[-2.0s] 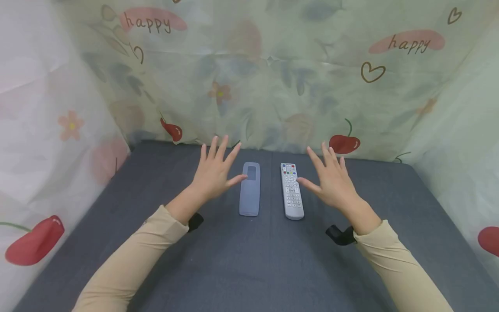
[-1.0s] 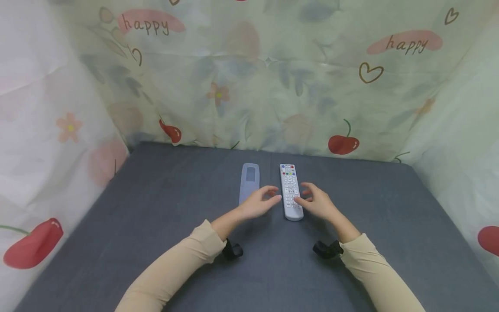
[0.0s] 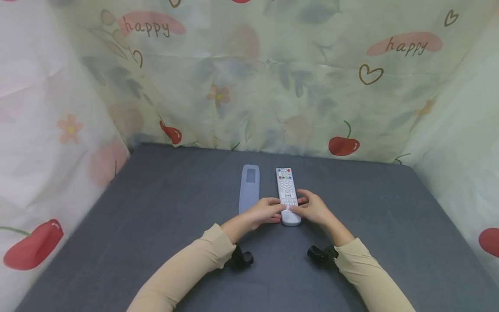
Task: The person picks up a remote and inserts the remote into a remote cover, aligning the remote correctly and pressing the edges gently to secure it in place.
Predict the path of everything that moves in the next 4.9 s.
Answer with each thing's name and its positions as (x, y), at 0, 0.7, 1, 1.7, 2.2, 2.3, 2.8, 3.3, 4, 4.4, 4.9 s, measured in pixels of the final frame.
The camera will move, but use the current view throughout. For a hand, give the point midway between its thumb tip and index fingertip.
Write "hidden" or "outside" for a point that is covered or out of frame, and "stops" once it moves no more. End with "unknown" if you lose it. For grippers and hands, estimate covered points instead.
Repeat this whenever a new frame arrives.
white remote control: (288, 196) (280, 190) (276, 187) (271, 183) (270, 183) (270, 183) (271, 179) (275, 174) (269, 195) stops
left hand: (282, 202) (273, 196) (270, 193) (263, 185) (261, 186) (261, 186) (262, 184) stops
right hand: (293, 198) (286, 195) (281, 194) (276, 187) (273, 187) (273, 187) (274, 185) (277, 182) (277, 184) (278, 181) (273, 185)

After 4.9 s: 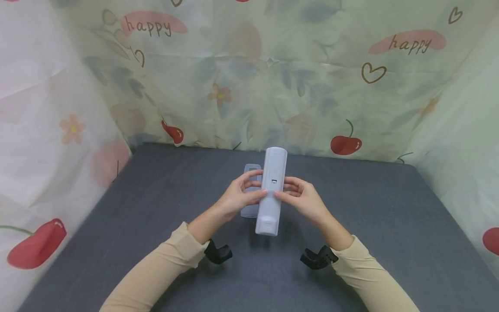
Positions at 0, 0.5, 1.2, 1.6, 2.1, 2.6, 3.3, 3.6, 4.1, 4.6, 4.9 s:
white remote control: (271, 191) (271, 192) (273, 191) (278, 191) (278, 192) (278, 193) (279, 194) (279, 194) (285, 186) (292, 173) (298, 165)
translucent silicone remote cover: (253, 188) (253, 188) (253, 188) (253, 188) (249, 191) (250, 192) (253, 193) (252, 191) (254, 185) (256, 188) (258, 198)
left hand: (265, 180) (264, 181) (264, 180) (248, 178) (245, 186) (245, 187) (248, 187) (249, 185) (252, 180) (255, 182) (259, 183)
right hand: (275, 185) (275, 186) (277, 186) (281, 187) (282, 188) (281, 189) (282, 190) (283, 188) (288, 181) (296, 170) (301, 163)

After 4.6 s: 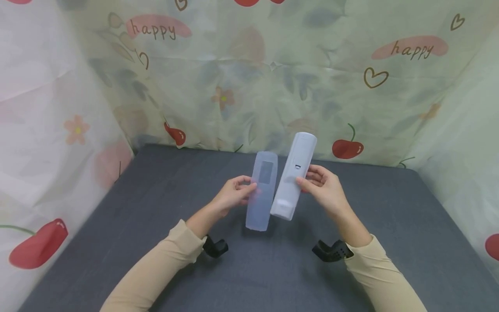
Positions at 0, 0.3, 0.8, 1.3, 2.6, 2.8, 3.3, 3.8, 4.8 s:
white remote control: (294, 176) (300, 167) (309, 160) (313, 161) (304, 162) (303, 162) (300, 162) (295, 164) (286, 170)
translucent silicone remote cover: (262, 191) (264, 200) (269, 202) (272, 203) (273, 202) (273, 203) (273, 207) (272, 208) (268, 213)
left hand: (257, 184) (261, 186) (265, 186) (267, 185) (265, 179) (265, 180) (266, 181) (267, 182) (268, 185)
right hand: (298, 172) (303, 166) (312, 161) (316, 162) (306, 163) (304, 163) (301, 162) (297, 162) (288, 166)

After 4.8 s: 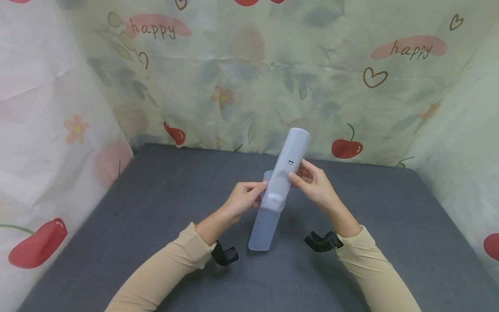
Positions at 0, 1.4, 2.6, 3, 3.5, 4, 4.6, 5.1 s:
white remote control: (285, 170) (275, 176) (273, 179) (274, 182) (268, 177) (269, 173) stops
left hand: (268, 184) (264, 179) (262, 177) (266, 175) (261, 169) (265, 165) (269, 165) (268, 169)
right hand: (288, 166) (277, 171) (274, 174) (277, 175) (278, 191) (280, 185) stops

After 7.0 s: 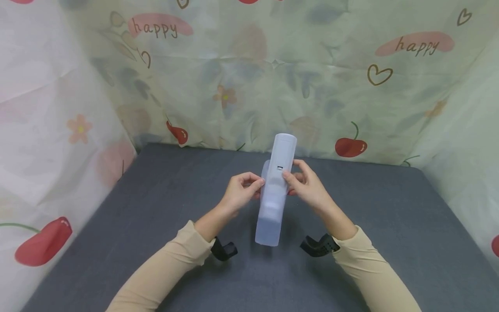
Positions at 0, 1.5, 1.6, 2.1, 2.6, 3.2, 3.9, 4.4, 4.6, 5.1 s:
white remote control: (278, 178) (280, 184) (280, 185) (277, 185) (275, 190) (272, 187) (273, 184) (275, 184) (274, 186) (271, 181)
left hand: (264, 181) (268, 181) (268, 181) (270, 178) (270, 167) (268, 172) (271, 166) (273, 167) (271, 168) (269, 164)
right hand: (284, 167) (284, 172) (284, 173) (280, 173) (278, 178) (281, 185) (285, 181) (287, 178) (286, 178) (282, 178)

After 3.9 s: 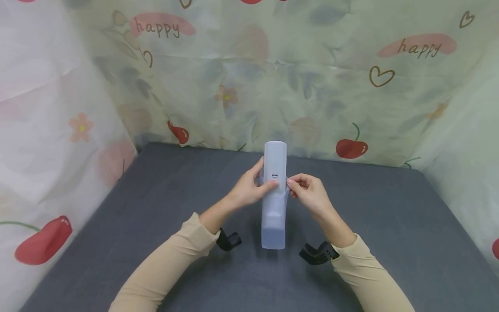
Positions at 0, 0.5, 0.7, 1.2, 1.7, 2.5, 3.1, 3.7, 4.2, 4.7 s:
left hand: (272, 167) (274, 168) (273, 168) (270, 164) (270, 166) (270, 167) (271, 167) (268, 165) (270, 166) (265, 178)
right hand: (286, 182) (288, 178) (287, 179) (283, 179) (282, 187) (286, 185) (287, 177) (283, 175) (279, 176) (284, 169)

